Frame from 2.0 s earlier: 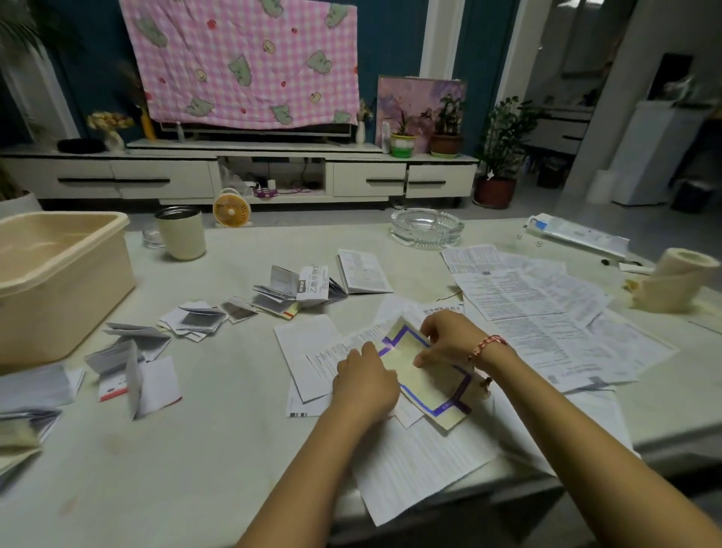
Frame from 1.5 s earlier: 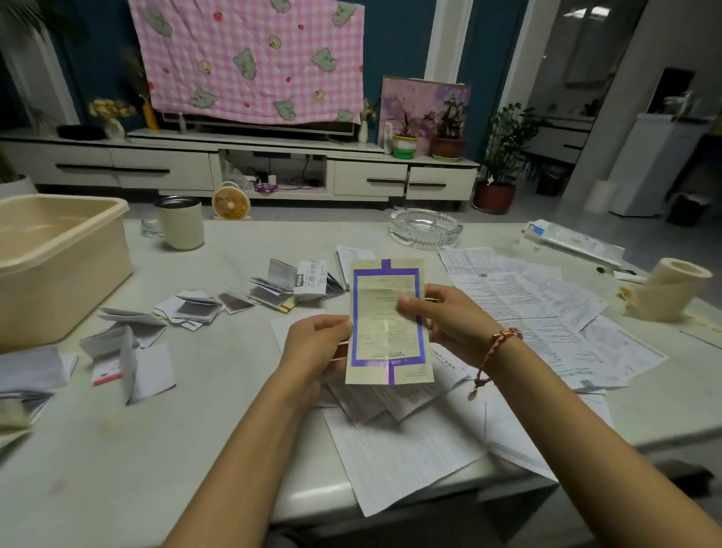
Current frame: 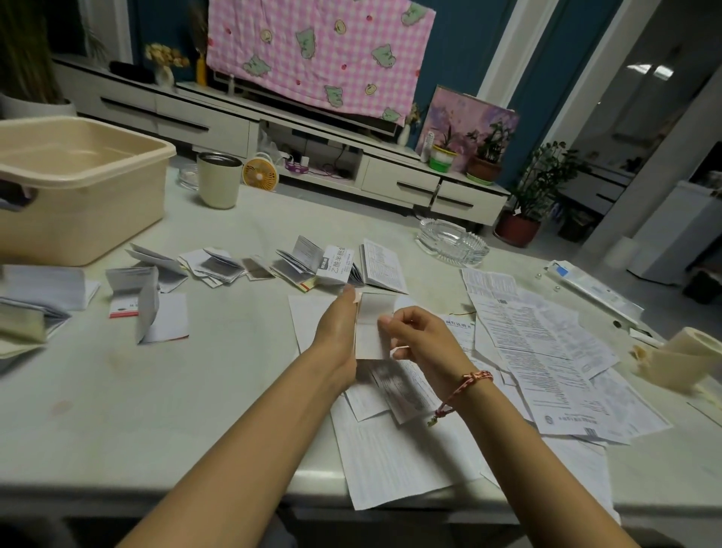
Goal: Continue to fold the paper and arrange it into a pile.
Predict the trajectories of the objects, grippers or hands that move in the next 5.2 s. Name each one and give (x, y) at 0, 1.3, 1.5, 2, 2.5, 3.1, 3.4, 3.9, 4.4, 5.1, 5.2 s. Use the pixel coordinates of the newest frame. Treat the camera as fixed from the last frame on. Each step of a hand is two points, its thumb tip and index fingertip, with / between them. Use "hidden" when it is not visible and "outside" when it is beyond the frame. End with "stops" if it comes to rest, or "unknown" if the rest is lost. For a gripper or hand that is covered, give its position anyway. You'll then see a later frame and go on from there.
yellow leaflet with purple border: (375, 325) (356, 304) (347, 304) (280, 313) (207, 323) stops
small white printed leaflet: (404, 390) (404, 390) (404, 390) (404, 390) (404, 390) (418, 355) (411, 353) (409, 333) (392, 324) (407, 338) (405, 338)
left hand: (358, 283)/(385, 299) (342, 302)/(354, 300) (333, 301)/(336, 291) (245, 294)/(226, 266) (285, 287)/(288, 280) (339, 322)/(344, 305) (334, 318)/(338, 303) (399, 314)/(405, 317) (379, 318)/(382, 312) (391, 323)/(394, 334) (381, 333)/(391, 332)
right hand: (377, 317)/(388, 324) (361, 310)/(361, 303) (357, 314)/(361, 305) (258, 316)/(248, 314) (304, 307)/(294, 298) (361, 378)/(390, 349) (411, 353)/(409, 365) (412, 311)/(395, 309) (394, 328)/(397, 316) (423, 344)/(404, 329) (422, 336)/(399, 325)

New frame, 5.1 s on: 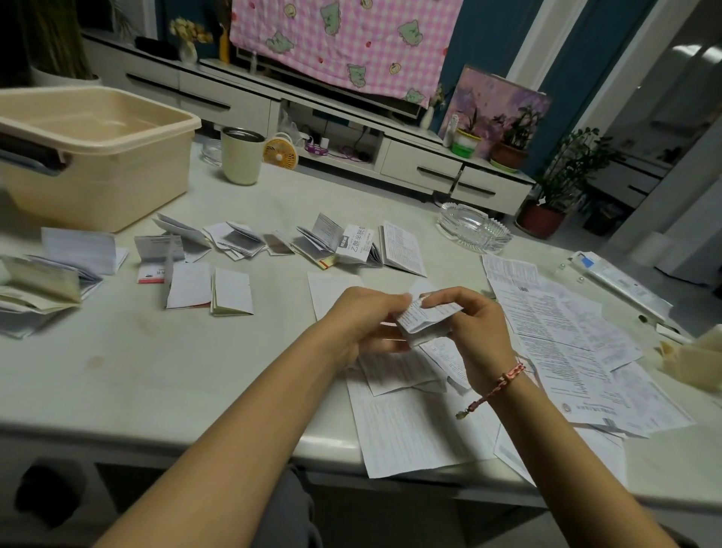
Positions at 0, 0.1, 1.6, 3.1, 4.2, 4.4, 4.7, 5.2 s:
small white printed leaflet: (426, 318) (424, 317) (235, 274) (250, 299) stops
small white printed leaflet: hidden hidden (453, 353) (463, 347) (403, 332) (395, 330) (385, 326) (355, 334)
left hand: (411, 301)/(414, 312) (401, 310)/(410, 310) (199, 264)/(218, 245) (391, 324)/(402, 326) (378, 297)/(386, 314) (370, 313)/(375, 312) (366, 310)/(370, 307) (304, 308)/(267, 272)
right hand: (442, 324)/(424, 307) (441, 316)/(419, 303) (260, 287)/(255, 282) (454, 343)/(448, 345) (412, 331)/(404, 330) (424, 314)/(403, 303) (390, 323)/(395, 313) (363, 328)/(363, 316)

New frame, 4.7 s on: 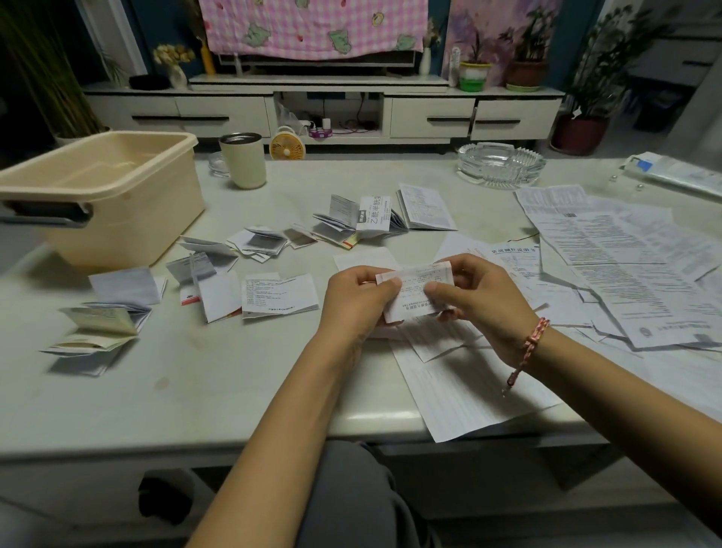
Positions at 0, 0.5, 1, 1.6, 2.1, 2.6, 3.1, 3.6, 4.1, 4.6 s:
small white printed leaflet: (279, 296) (279, 294) (288, 284) (327, 249) (354, 241) (346, 268) (373, 263) (384, 302) (367, 299) (302, 265)
small white printed leaflet: (415, 292) (388, 307) (372, 304) (374, 287) (384, 285) (391, 283) (401, 244) (388, 299) (369, 299) (305, 266)
left hand: (395, 280)/(399, 276) (336, 293)/(292, 267) (265, 293)/(276, 296) (323, 268)/(342, 254) (361, 261)/(341, 210) (354, 260)/(353, 256) (370, 262)/(389, 244) (380, 274)/(392, 278) (351, 288)/(366, 291) (207, 293)/(212, 301)
right hand: (424, 287)/(426, 275) (397, 299)/(394, 287) (373, 283)/(371, 268) (365, 266)/(373, 259) (380, 255)/(380, 249) (388, 259)/(388, 252) (397, 235)/(403, 228) (384, 270)/(382, 269) (382, 288)/(378, 287) (333, 241)/(329, 249)

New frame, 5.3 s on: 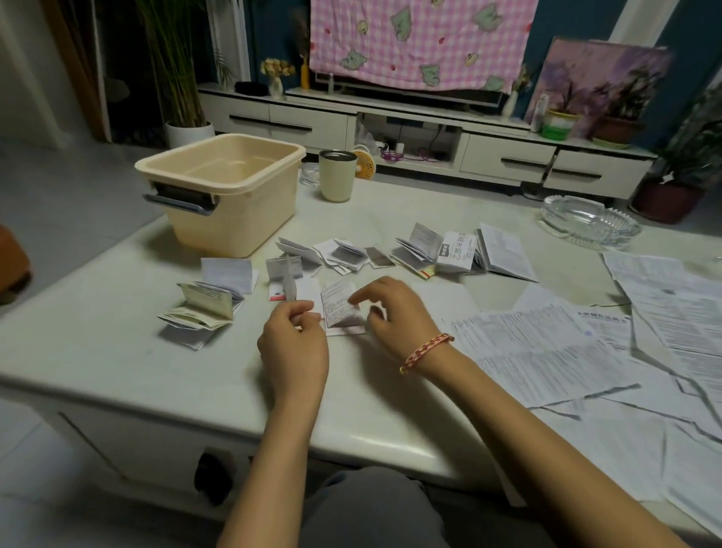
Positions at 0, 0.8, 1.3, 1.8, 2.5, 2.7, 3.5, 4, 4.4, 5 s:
small white printed leaflet: (343, 305) (371, 331) stops
creased white printed leaflet: (519, 330) (524, 338) (523, 337) (472, 336) (475, 339) (487, 362) (468, 357) (448, 369) (421, 353) (396, 298)
left hand: (303, 317)/(317, 304) (439, 320)/(455, 318) (451, 328)/(454, 326) (454, 321)/(463, 310) (449, 337)/(460, 323) (426, 346)/(460, 331) (437, 327)/(441, 329) (434, 321)/(433, 306) (382, 307)/(389, 320) (343, 328)/(338, 319)
right hand: (377, 307)/(350, 296) (459, 368)/(492, 334) (517, 321)/(521, 339) (478, 316)/(478, 316) (478, 340)/(473, 333) (498, 348)/(495, 338) (530, 313)/(516, 294) (434, 353)/(426, 345) (412, 323)/(433, 356) (404, 303)/(403, 321)

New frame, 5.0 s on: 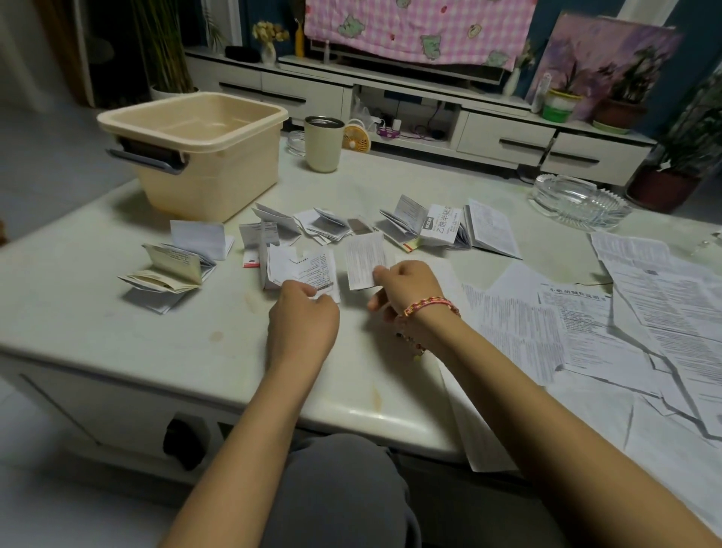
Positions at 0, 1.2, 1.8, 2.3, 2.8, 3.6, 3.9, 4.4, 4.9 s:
yellow leaflet with red border and white back: (444, 282) (432, 282) (435, 262) (414, 294) (421, 313) (407, 263) (362, 270) (346, 272) (348, 271)
left hand: (317, 296)/(313, 287) (371, 298)/(379, 292) (406, 262)/(397, 259) (403, 282)/(422, 287) (403, 291)/(412, 297) (348, 298)/(364, 294) (353, 302)/(370, 299) (354, 299)/(364, 300) (390, 299)/(397, 296)
right hand: (382, 273)/(379, 291) (425, 316)/(430, 288) (444, 248)/(444, 256) (427, 293)/(427, 278) (448, 301)/(423, 298) (436, 273)/(423, 261) (378, 286)/(370, 273) (367, 284)/(350, 268) (449, 292)/(446, 265)

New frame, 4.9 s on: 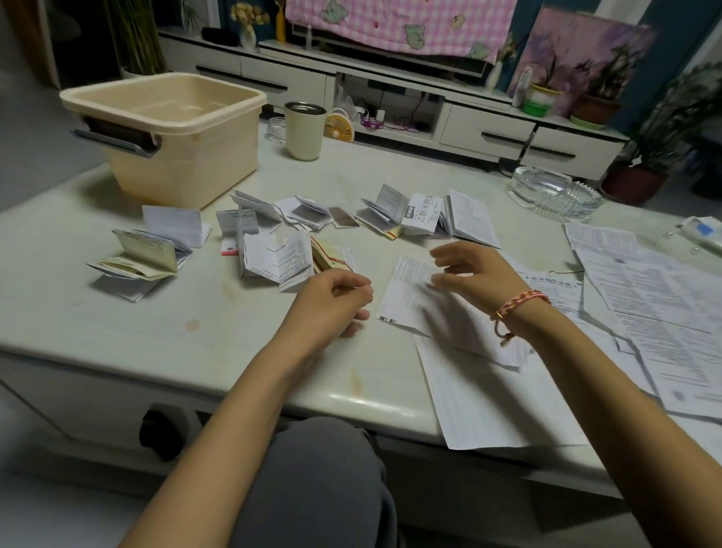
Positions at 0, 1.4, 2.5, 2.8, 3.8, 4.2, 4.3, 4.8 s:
white leaflet with barcode: (451, 314) (450, 276) (494, 308) (496, 301) (476, 297) (457, 283) (456, 286) (451, 290)
left hand: (370, 286)/(377, 282) (417, 270)/(432, 294) (446, 309)/(457, 301) (435, 295)/(461, 296) (427, 287)/(449, 300) (414, 260)/(446, 289) (413, 244)/(448, 294) (425, 267)/(437, 295)
right hand: (428, 279)/(426, 253) (453, 295)/(440, 273) (496, 323)/(491, 311) (484, 312)/(484, 303) (474, 311)/(482, 297) (451, 309)/(442, 299) (448, 308)/(437, 303) (436, 306)/(438, 296)

